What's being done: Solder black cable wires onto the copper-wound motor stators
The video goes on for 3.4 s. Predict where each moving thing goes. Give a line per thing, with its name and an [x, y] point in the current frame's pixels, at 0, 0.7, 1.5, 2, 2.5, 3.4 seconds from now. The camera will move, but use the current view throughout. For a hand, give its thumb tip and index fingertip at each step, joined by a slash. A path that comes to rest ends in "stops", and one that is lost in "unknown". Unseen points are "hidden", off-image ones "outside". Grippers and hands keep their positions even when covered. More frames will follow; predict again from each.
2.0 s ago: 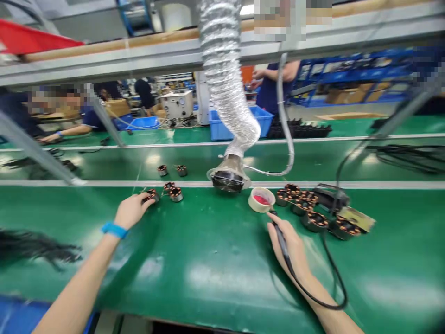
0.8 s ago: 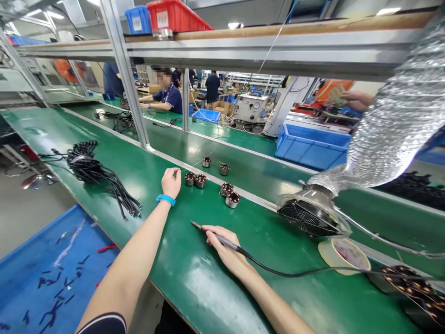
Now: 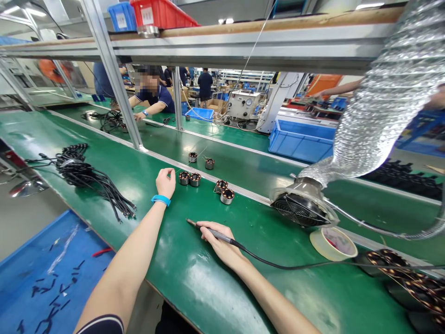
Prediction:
soldering iron: [217, 234] [233, 232] [264, 216] [261, 216] [265, 216] [268, 214]
copper-wound stator: [193, 157] [193, 157] [193, 157] [193, 157] [193, 157] [186, 139]
left hand: [173, 171]/[175, 171] [174, 172]/[175, 172] [176, 175]/[176, 175] [176, 175]/[177, 175] [167, 149]/[169, 148] [171, 146]/[171, 140]
right hand: [203, 226]/[197, 225] [220, 220]/[212, 221] [254, 209]/[251, 203] [252, 209]/[249, 203] [257, 208]/[254, 202] [260, 206]/[259, 202]

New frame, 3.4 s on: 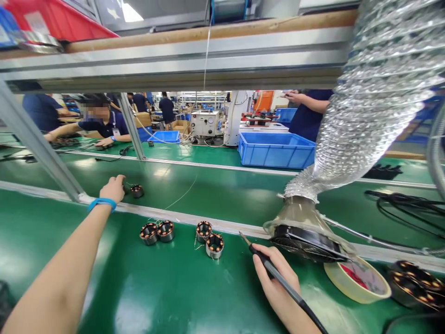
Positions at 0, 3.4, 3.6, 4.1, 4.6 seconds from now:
soldering iron: [270, 267] outside outside outside outside
copper-wound stator: [124, 189] [266, 333] [277, 307] [247, 258] [240, 245]
copper-wound stator: [137, 191] outside [297, 313] [264, 259] [258, 246]
left hand: [123, 187]/[123, 179] outside/[259, 315] outside/[280, 307] [277, 271]/[260, 257] [263, 274]/[252, 250]
right hand: [256, 256]/[253, 248] outside outside outside outside

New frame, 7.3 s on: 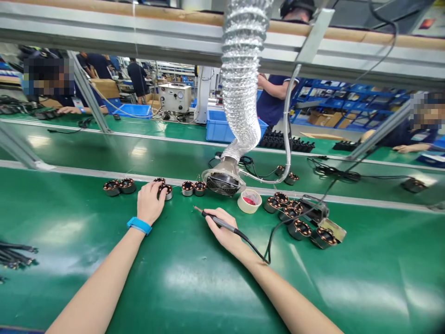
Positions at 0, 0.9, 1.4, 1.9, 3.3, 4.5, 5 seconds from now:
soldering iron: [217, 220] [227, 221] [277, 236] [295, 235] [312, 237] [304, 256] [282, 250]
left hand: [166, 189]/[164, 183] [172, 190]/[170, 186] [171, 194]/[168, 193] unknown
right hand: [209, 216]/[204, 213] [217, 217]/[213, 214] [267, 220]/[265, 212] [285, 219]/[283, 209] [297, 219]/[300, 212] [291, 233]/[292, 222] [269, 240]/[267, 230]

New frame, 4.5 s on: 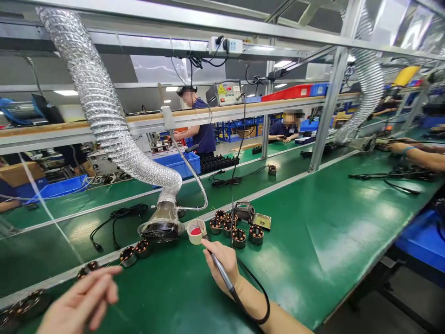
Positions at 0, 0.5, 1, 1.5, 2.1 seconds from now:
soldering iron: [219, 266] [202, 273] [208, 255] [212, 256] [239, 243]
copper-wound stator: [7, 320] [7, 320] [7, 320] [102, 291] [201, 261]
copper-wound stator: [31, 304] [31, 304] [33, 310] [34, 316] [217, 265]
solder wire: hidden [125, 232] [147, 227] [149, 223] [192, 209]
right hand: [208, 250]/[203, 241] [193, 270]/[187, 261] [198, 255]/[196, 249] [202, 247]/[200, 242] [230, 232]/[228, 227]

